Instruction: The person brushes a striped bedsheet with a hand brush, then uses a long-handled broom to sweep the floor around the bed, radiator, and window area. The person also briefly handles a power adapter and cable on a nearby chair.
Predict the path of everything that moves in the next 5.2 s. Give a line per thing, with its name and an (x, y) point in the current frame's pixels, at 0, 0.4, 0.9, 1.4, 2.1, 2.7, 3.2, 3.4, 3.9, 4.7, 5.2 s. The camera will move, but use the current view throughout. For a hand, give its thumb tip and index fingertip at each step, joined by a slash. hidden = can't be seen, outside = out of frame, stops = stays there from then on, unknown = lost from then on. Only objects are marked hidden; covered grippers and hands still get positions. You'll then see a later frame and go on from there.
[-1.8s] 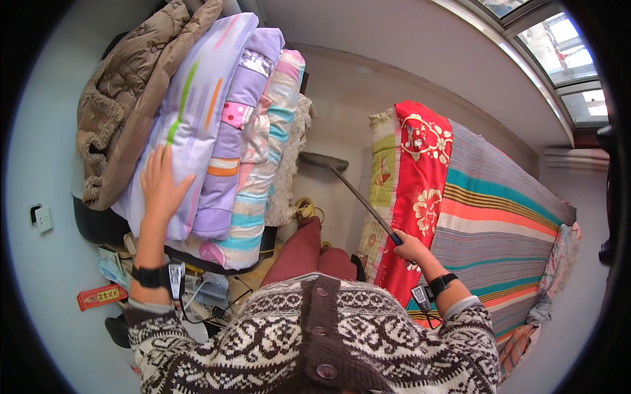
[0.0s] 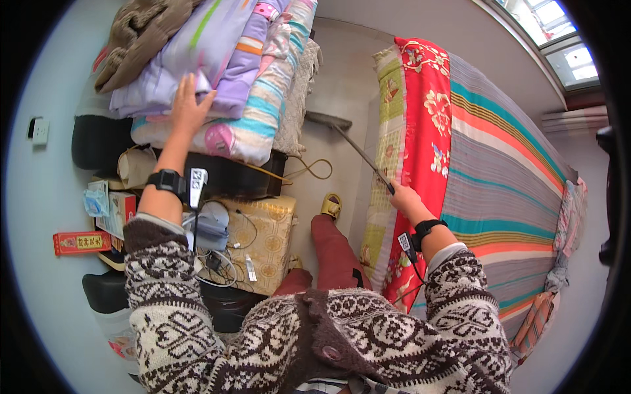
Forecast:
long-handled broom: (353, 145) (356, 252) (360, 173) (354, 238) (349, 269) (344, 222) (345, 226) (342, 244) (349, 266) (340, 268) (324, 316)
left hand: (213, 97)/(192, 75) (206, 209)/(197, 186) (276, 217)/(274, 196) (266, 193)/(268, 176) (262, 167)/(260, 162) (272, 186)/(272, 178) (280, 257)/(282, 246) (271, 269)/(272, 257) (257, 293)/(257, 282) (246, 356)/(240, 349) (239, 368)/(234, 362)
right hand: (395, 197)/(392, 187) (393, 289)/(395, 275) (372, 220)/(378, 205) (365, 298)/(371, 284) (358, 344)/(366, 328) (353, 288)/(358, 271) (358, 295)/(365, 278) (353, 300)/(360, 284) (375, 307)/(375, 292) (351, 296)/(353, 286) (336, 344)/(338, 336)

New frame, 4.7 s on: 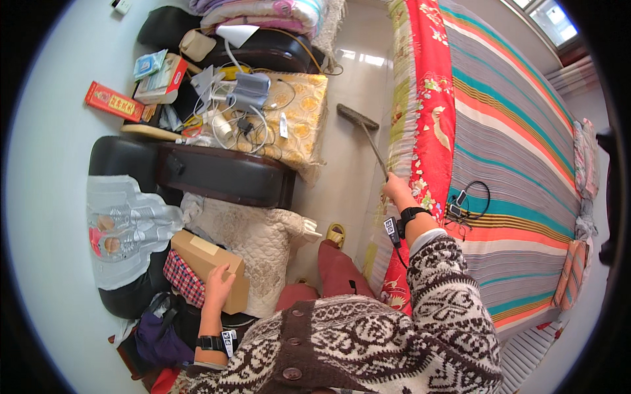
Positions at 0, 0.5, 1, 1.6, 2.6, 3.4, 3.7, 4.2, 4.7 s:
long-handled broom: (373, 145) (353, 232) (332, 314) (321, 279) (317, 366) (310, 359) (302, 368) (249, 347) (310, 377)
left hand: (233, 277)/(227, 266) (221, 314)/(215, 303) (223, 339)/(218, 330) (247, 380)/(240, 373) (256, 386)/(252, 380) outside outside outside outside
right hand: (389, 187)/(389, 178) (368, 287)/(370, 274) (362, 354)/(367, 336) (339, 305)/(341, 298) (349, 392)/(350, 380) (352, 372)/(343, 364) (338, 377)/(331, 368) (275, 354)/(271, 346) (342, 384)/(333, 375)

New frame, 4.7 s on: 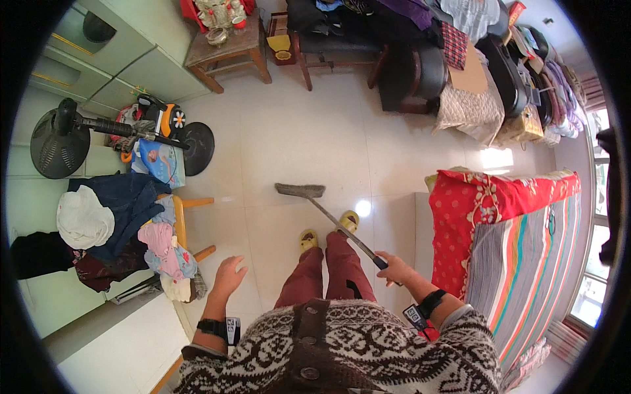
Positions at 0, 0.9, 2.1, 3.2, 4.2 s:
long-handled broom: (338, 225) (392, 250) (333, 252) (293, 137) (261, 128)
left hand: (246, 270)/(242, 258) (283, 328)/(277, 319) (291, 332)/(283, 326) (240, 265)/(234, 262) (301, 259)/(293, 262)
right hand: (382, 276)/(379, 253) (406, 304)/(410, 281) (373, 274)/(365, 257) (334, 165)/(327, 150) (308, 120)/(293, 116)

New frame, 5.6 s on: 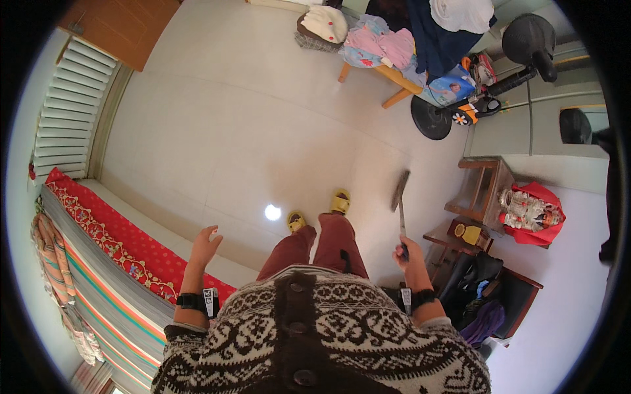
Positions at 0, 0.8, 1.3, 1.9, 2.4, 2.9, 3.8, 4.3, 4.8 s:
long-handled broom: (402, 217) (238, 74) (292, 105) (214, 127) (184, 45) (243, 35) outside outside (206, 7)
left hand: (220, 238)/(216, 227) (158, 235)/(154, 226) (140, 197)/(139, 189) (113, 163)/(115, 156) (108, 156)/(109, 150) (122, 135)/(122, 131) (131, 114)/(130, 115) (147, 132)/(144, 136) (196, 148)/(192, 153)
right hand: (400, 239)/(401, 238) (244, 93)/(247, 95) (299, 144)/(303, 140) (197, 141)/(198, 145) (187, 66)/(196, 65) (229, 47)/(232, 47) outside outside outside

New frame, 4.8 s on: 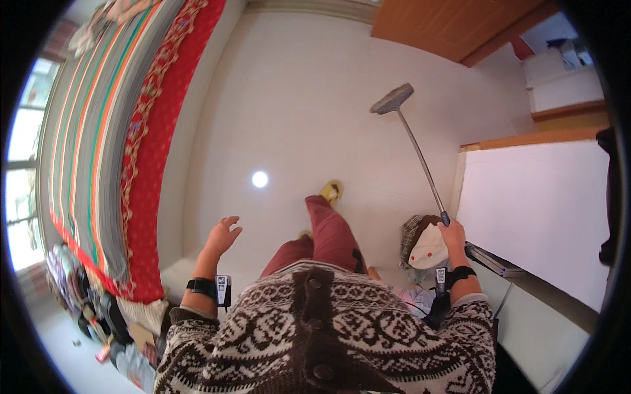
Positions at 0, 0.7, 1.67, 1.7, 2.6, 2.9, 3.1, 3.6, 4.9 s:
long-handled broom: (418, 153) (278, 243) (470, 144) (463, 150) (469, 131) (367, 162) (307, 224) (241, 249) (368, 183)
left hand: (238, 230)/(235, 220) (234, 316)/(228, 308) (316, 261)/(307, 250) (317, 259)/(309, 248) (305, 262)/(297, 251) (276, 270)/(270, 261) (255, 309)/(250, 299) (268, 355)/(265, 349) (278, 309)/(271, 300)
right hand: (439, 223)/(448, 226) (326, 236)/(327, 233) (502, 190)/(506, 194) (499, 194)/(503, 197) (510, 165)/(517, 168) (426, 174)/(436, 169) (376, 215)/(390, 204) (275, 225)/(283, 220) (460, 184)/(472, 180)

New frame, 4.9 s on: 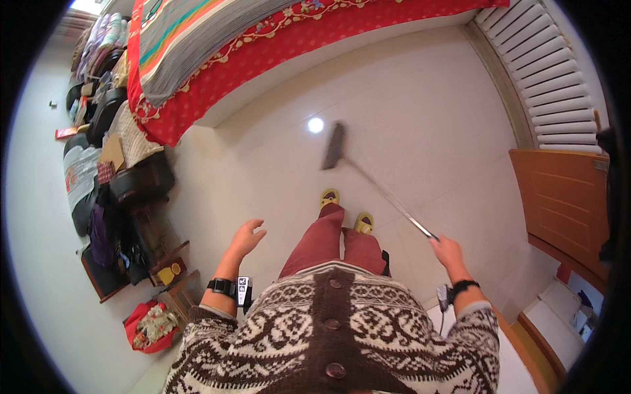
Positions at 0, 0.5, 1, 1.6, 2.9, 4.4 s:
long-handled broom: (381, 191) (341, 166) (439, 75) (513, 197) (506, 112) (513, 142)
left hand: (264, 232)/(261, 222) (249, 229)/(244, 220) (336, 159)/(328, 151) (411, 71)/(405, 66) (420, 25)/(415, 24) (483, 33)/(478, 31)
right hand: (432, 241)/(440, 244) (387, 161)/(394, 158) (472, 111)/(474, 118) (522, 238)/(522, 250) (521, 159)/(520, 174) (501, 167)/(492, 173)

